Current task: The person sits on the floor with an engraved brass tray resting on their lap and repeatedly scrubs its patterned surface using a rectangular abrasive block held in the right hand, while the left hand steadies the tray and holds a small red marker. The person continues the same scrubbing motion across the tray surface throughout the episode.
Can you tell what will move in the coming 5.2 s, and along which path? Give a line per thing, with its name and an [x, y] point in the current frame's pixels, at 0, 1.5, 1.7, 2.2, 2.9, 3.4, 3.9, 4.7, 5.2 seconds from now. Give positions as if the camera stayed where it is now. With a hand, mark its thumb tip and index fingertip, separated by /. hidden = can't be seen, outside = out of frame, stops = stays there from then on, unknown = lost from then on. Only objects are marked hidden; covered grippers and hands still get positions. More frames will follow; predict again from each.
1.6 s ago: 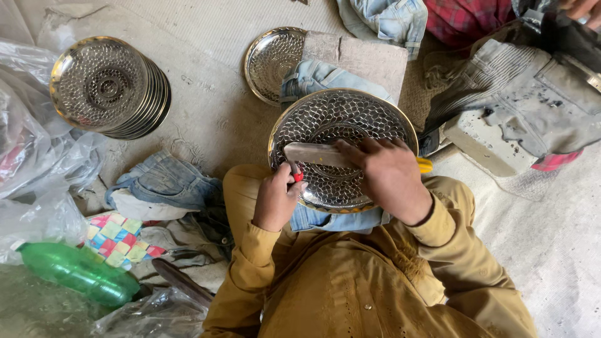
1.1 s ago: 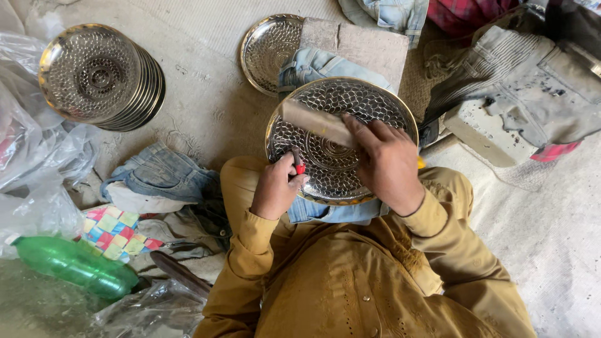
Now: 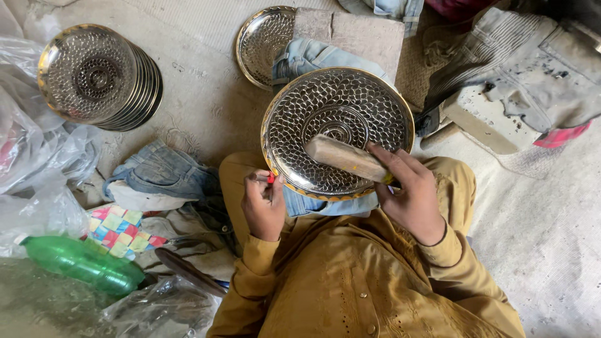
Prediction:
rectangular block tool with yellow handle: [359, 163] [336, 159] [338, 153] [337, 140] [348, 137] [355, 147] [397, 161] [422, 186] [375, 198]
small metal punch with red band: [268, 178] [276, 177] [277, 172] [282, 164] [290, 162] [294, 164] [252, 171] [247, 169] [266, 184]
left hand: [281, 176]/[270, 175] [286, 176]/[275, 171] [288, 175]/[278, 168] [294, 172]/[282, 166] [301, 171]/[288, 163] [305, 176]/[292, 170] [265, 175]/[257, 169] [260, 166]/[251, 163] [282, 183]/[270, 184]
right hand: [381, 183]/[369, 143] [334, 167]/[308, 143] [335, 159]/[311, 135] [351, 151]/[321, 126] [357, 145]/[335, 113] [357, 150]/[334, 124] [396, 171]/[406, 139] [397, 194]/[408, 190] [345, 212]/[359, 207]

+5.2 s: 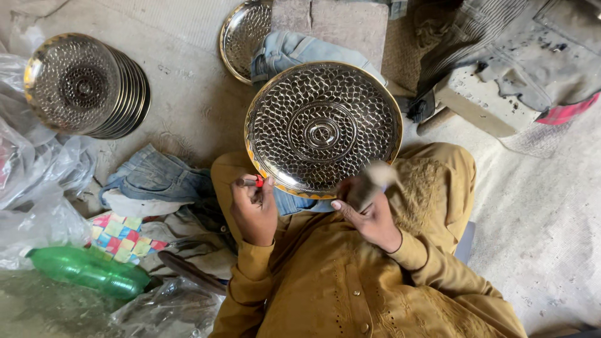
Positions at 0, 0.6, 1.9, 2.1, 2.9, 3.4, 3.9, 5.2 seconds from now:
rectangular block tool with yellow handle: [366, 190] [313, 184] [305, 181] [305, 178] [321, 154] [319, 138] [335, 146] [332, 145]
small metal punch with red band: [254, 182] [257, 179] hidden hidden [268, 174] [273, 167] [281, 166] [284, 170]
left hand: [271, 179]/[259, 182] [273, 188]/[266, 182] [273, 193]/[267, 185] [274, 190]/[264, 183] [282, 175]/[267, 177] [287, 173]/[274, 169] [293, 174]/[280, 167] [292, 179]/[286, 170]
right hand: [336, 205]/[350, 199] [335, 192]/[301, 163] [316, 186]/[283, 163] [310, 182]/[278, 159] [323, 162]/[294, 134] [331, 150]/[304, 117] [342, 156]/[311, 121] [359, 160]/[334, 126]

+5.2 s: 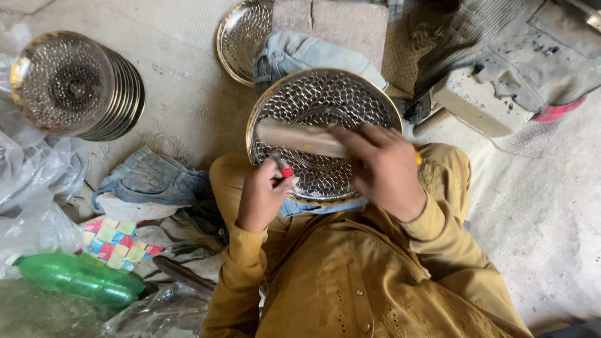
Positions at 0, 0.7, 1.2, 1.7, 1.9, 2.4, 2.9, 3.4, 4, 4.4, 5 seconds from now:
rectangular block tool with yellow handle: [336, 144] [402, 144] [372, 166] [325, 184] [318, 179] [321, 178] [310, 170] [318, 153] [324, 131] [334, 135] [334, 130]
small metal punch with red band: [285, 170] [247, 149] [262, 187] hidden hidden hidden hidden [269, 176] [279, 167] [281, 166] [285, 166]
left hand: [293, 178]/[287, 170] [259, 154]/[252, 146] [275, 185]/[265, 182] [279, 192]/[276, 184] [274, 191]/[266, 182] [274, 191]/[262, 186] [274, 186]/[264, 178] [283, 176]/[269, 175] [292, 174]/[278, 169] [294, 175]/[280, 163] [296, 176]/[285, 169]
right hand: [363, 158]/[338, 124] [383, 159]/[402, 139] [373, 196]/[378, 163] [347, 187]/[313, 166] [333, 181]/[301, 158] [326, 187]/[292, 163] [325, 176]/[293, 151] [326, 160]/[299, 131] [343, 146]/[314, 118] [348, 148]/[323, 115] [353, 140]/[326, 114]

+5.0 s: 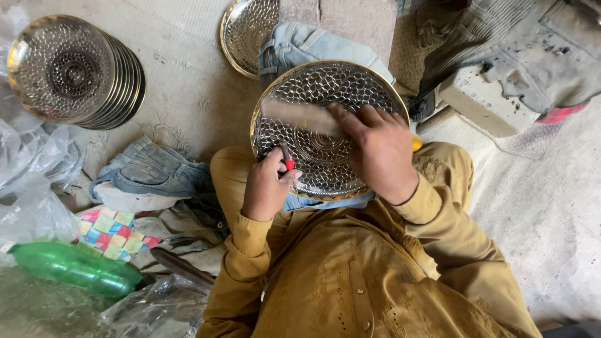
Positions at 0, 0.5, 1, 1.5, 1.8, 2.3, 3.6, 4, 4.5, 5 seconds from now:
rectangular block tool with yellow handle: [339, 125] [347, 142] [335, 172] [339, 185] [323, 193] [334, 177] [325, 141] [332, 137] [340, 139] [338, 134]
small metal punch with red band: [287, 161] [289, 165] hidden hidden hidden hidden [290, 177] [293, 176] [296, 174] [299, 175]
left hand: [298, 170]/[288, 164] [300, 174]/[288, 168] [292, 192]/[281, 197] [291, 203]/[280, 197] [293, 203]/[287, 195] [294, 197]/[283, 190] [300, 183]/[293, 177] [302, 181]/[297, 177] [307, 181]/[300, 177] [312, 184]/[303, 180]
right hand: [358, 136]/[333, 108] [356, 143]/[327, 116] [347, 176]/[316, 156] [340, 195]/[308, 177] [339, 193]/[307, 175] [329, 186]/[301, 167] [336, 147]/[308, 122] [343, 140]/[311, 120] [352, 143]/[319, 127] [347, 139]/[320, 118]

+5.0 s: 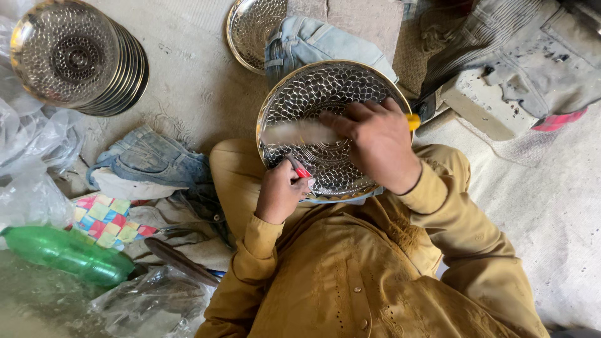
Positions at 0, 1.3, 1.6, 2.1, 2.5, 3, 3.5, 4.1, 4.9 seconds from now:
engraved metal tray with gold rim: [334, 131] [327, 107] [331, 113] stops
rectangular block tool with yellow handle: [340, 130] [405, 134] [389, 159] [349, 153] [322, 167] [304, 182] [309, 182] [316, 159] [330, 143]
small metal punch with red band: [299, 170] [237, 124] [235, 144] [259, 172] [265, 174] hidden hidden [275, 168] [283, 155]
left hand: [311, 179]/[303, 175] [247, 123]/[245, 109] [248, 140]/[237, 127] [274, 172]/[259, 163] [278, 175]/[265, 173] [278, 181]/[267, 176] [278, 183]/[269, 172] [283, 167]/[274, 163] [297, 163]/[284, 159]
right hand: [348, 135]/[323, 113] [374, 154]/[395, 134] [375, 174]/[396, 163] [362, 198]/[368, 157] [351, 200]/[350, 168] [334, 211]/[329, 188] [331, 205]/[322, 183] [335, 182]/[330, 159] [347, 152]/[348, 142]

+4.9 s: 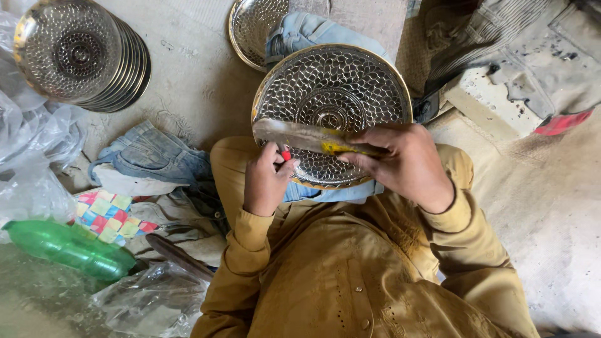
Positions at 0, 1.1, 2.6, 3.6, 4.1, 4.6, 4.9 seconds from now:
rectangular block tool with yellow handle: [331, 142] [337, 119] [390, 153] [324, 164] [318, 156] [324, 138] [335, 133]
small metal punch with red band: [284, 153] [292, 152] [251, 160] hidden hidden [270, 159] [275, 154]
left hand: [298, 161]/[285, 157] [300, 165]/[293, 155] [264, 157]/[254, 153] [275, 180]/[267, 169] [274, 170]/[267, 165] [281, 163]/[269, 159] [284, 159]/[276, 151]
right hand: [347, 152]/[349, 141] [358, 144]/[365, 133] [373, 181]/[386, 159] [337, 167]/[302, 148] [334, 156]/[303, 133] [342, 148]/[315, 115] [353, 145]/[324, 111]

